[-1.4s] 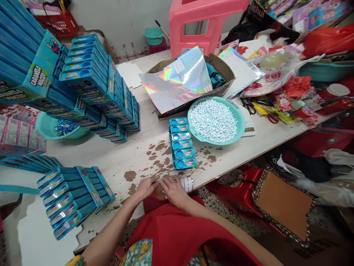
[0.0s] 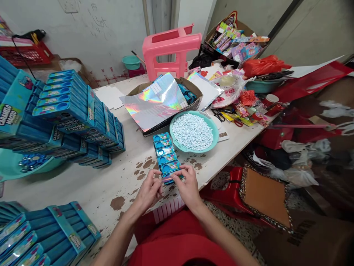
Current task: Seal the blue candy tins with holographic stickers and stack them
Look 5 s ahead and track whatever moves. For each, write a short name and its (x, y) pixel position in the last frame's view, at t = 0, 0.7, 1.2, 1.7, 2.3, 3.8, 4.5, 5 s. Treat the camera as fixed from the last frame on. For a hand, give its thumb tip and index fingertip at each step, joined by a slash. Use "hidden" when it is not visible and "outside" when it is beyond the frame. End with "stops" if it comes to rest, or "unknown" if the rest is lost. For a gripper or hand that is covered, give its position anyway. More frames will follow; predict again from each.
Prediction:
holographic sticker sheet: (160, 216) (160, 216) (161, 209) (160, 210) (159, 214) (159, 214) (160, 209) (159, 215)
holographic sticker: hidden hidden hidden (148, 210) (161, 176) (167, 167) stops
left hand: (163, 179)/(162, 175) (159, 188)/(161, 185) (144, 211)/(142, 218) (143, 207)/(143, 213) (159, 176)/(160, 175) (162, 170)/(158, 170) (140, 212)/(139, 216) (139, 201)/(141, 200)
right hand: (175, 174)/(174, 176) (180, 172)/(182, 169) (153, 220)/(147, 205) (151, 215)/(152, 216) (170, 173)/(171, 175) (173, 164)/(177, 162) (148, 221)/(140, 207) (146, 213)/(147, 215)

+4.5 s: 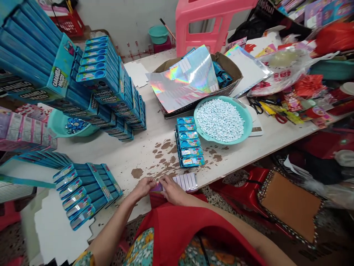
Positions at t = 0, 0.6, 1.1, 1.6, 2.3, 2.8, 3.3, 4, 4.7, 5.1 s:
holographic sticker: hidden (159, 187) (186, 144) stops
holographic sticker: hidden hidden hidden hidden (153, 189) (154, 186) (180, 147) (184, 135) (187, 135) (187, 135)
left hand: (156, 184)/(155, 187) (157, 175)/(159, 175) (181, 145)/(182, 142) (183, 147)/(181, 146) (154, 185)/(152, 190) (153, 179)/(152, 183) (178, 145)/(178, 144) (177, 141)/(175, 137) (151, 186)/(150, 190) (150, 181)/(150, 185)
right hand: (163, 193)/(157, 181) (164, 187)/(165, 188) (193, 144)/(193, 146) unknown

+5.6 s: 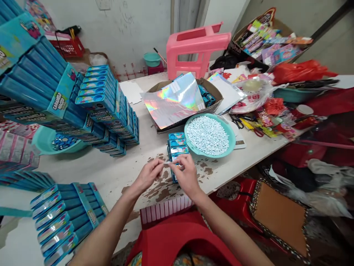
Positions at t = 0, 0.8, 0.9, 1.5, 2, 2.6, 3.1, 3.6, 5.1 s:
holographic sticker sheet: (165, 211) (165, 211) (165, 211) (168, 211) (202, 225) outside (231, 258) (167, 238) (158, 210)
holographic sticker: (168, 163) (177, 141) (179, 143) (179, 143) hidden hidden hidden hidden hidden
left hand: (165, 165)/(166, 166) (171, 154)/(170, 144) (166, 163)/(165, 154) (159, 201)/(154, 209) (182, 204)/(177, 211) outside/(261, 251) (211, 234)/(205, 233) unknown
right hand: (173, 163)/(173, 164) (184, 139)/(187, 138) (191, 145)/(193, 142) (186, 207)/(188, 192) (222, 229)/(217, 220) outside/(261, 259) (246, 240)/(243, 239) (184, 215)/(184, 215) (185, 206)/(184, 208)

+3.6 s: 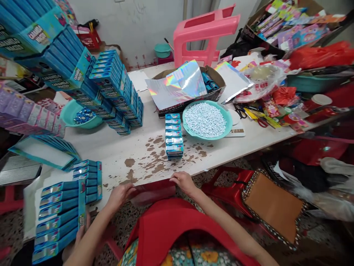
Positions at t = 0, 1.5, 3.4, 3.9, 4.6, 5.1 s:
holographic sticker sheet: (153, 192) (149, 173) (152, 163) (152, 163) (149, 176) (149, 176)
tray of blue candy tins: (174, 134) (174, 134) (173, 135) (118, 159) stops
holographic sticker: hidden (168, 168) (172, 115) (117, 142) stops
right hand: (170, 179)/(171, 181) (170, 170)/(170, 172) (177, 122)/(173, 122) (118, 145)/(122, 141) (168, 174)/(166, 162) (165, 171)/(163, 162)

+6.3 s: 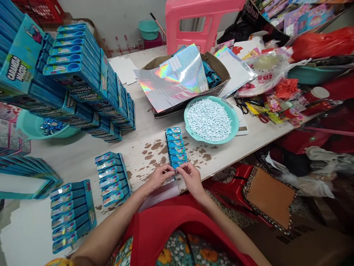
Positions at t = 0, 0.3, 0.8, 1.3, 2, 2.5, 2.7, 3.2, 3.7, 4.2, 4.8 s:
holographic sticker sheet: (159, 195) (159, 195) (159, 195) (156, 195) (154, 195) (159, 193) (159, 193) (159, 193) (159, 193) (159, 193) (150, 201)
holographic sticker: hidden hidden hidden hidden (165, 182) (174, 163) (174, 163) (175, 161) (175, 157) (177, 155) (177, 157)
left hand: (174, 172)/(174, 172) (172, 168)/(172, 168) (172, 166)/(171, 162) (159, 186)/(156, 187) (159, 178)/(160, 178) (174, 169)/(174, 164) (172, 165)/(173, 166) (171, 163)/(172, 162) (170, 158)/(171, 156) (167, 166)/(164, 167) (157, 183)/(155, 187)
right hand: (179, 168)/(180, 170) (180, 165)/(181, 166) (182, 163)/(187, 162) (174, 172)/(172, 168) (171, 187)/(172, 187) (179, 163)/(180, 166) (179, 162)/(180, 165) (178, 162)/(180, 165) (181, 157)/(182, 160) (185, 154)/(187, 153) (164, 189)/(157, 183)

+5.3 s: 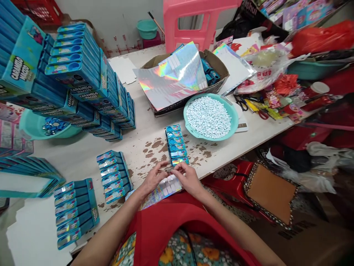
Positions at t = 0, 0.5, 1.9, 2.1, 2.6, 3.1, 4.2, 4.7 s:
holographic sticker sheet: (159, 191) (159, 191) (159, 191) (149, 197) (150, 194) (162, 187) (162, 187) (158, 191)
holographic sticker: (169, 169) (174, 147) (176, 147) (176, 147) (176, 147) (176, 147) (176, 147) hidden
holographic sticker: hidden hidden hidden hidden (158, 181) (172, 161) (173, 138) (176, 140)
left hand: (167, 171)/(169, 168) (171, 148)/(171, 146) (158, 184)/(156, 184) (155, 183)/(152, 187) (154, 180)/(154, 184) (171, 160)/(170, 160) (171, 147)/(171, 143) (153, 183)/(151, 186)
right hand: (174, 171)/(175, 173) (179, 147)/(180, 148) (182, 151)/(181, 147) (161, 180)/(156, 172) (162, 184)/(162, 185) (175, 158)/(177, 161) (179, 139)/(183, 135) (174, 152)/(172, 146)

